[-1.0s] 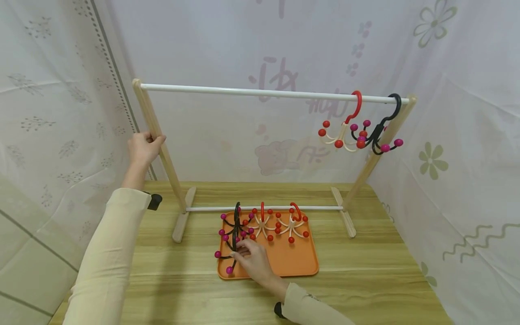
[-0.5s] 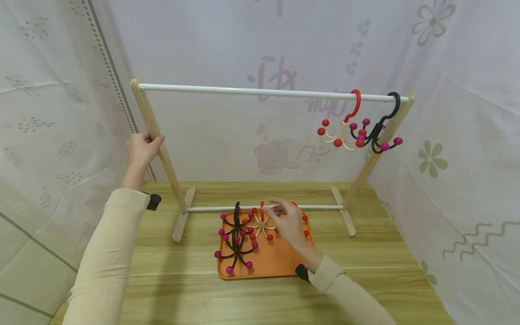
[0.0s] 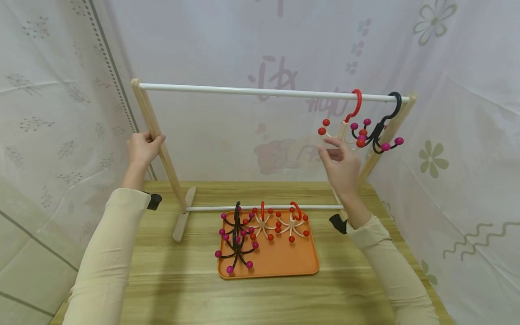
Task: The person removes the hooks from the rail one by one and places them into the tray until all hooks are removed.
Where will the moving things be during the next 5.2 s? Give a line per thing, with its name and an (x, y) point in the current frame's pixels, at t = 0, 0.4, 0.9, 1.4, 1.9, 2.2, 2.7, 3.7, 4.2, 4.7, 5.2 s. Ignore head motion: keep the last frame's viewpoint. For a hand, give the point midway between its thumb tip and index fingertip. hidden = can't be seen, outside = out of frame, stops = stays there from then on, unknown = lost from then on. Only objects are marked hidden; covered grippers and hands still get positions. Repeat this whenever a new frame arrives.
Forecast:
cream multi-prong hanger with red hook and red balls: (342, 129) (342, 129) (343, 130) (343, 131) (342, 125) (336, 133) (321, 158) (293, 199) (280, 226) (271, 246) (268, 249)
right hand: (316, 143) (355, 105) (348, 108) (349, 105) (352, 102) (344, 114) (327, 143) (294, 190) (280, 218) (268, 240) (264, 243)

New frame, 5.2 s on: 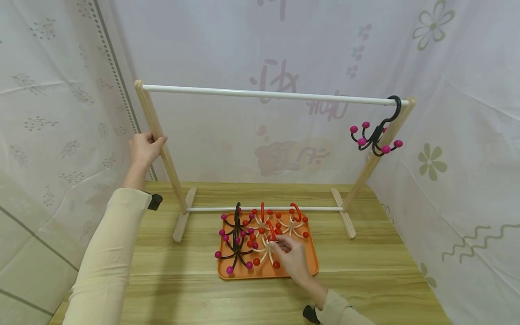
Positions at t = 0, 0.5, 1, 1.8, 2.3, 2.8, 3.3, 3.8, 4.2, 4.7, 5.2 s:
black multi-prong hanger with magenta balls: (377, 134) (377, 134) (377, 134) (377, 134) (377, 134) (377, 134) (380, 128) (370, 137) (353, 163) (337, 189) (323, 214)
right hand: (264, 243) (259, 249) (259, 249) (338, 161) (395, 114) (391, 110) (392, 107) (383, 122) (362, 151) (343, 181) (328, 207)

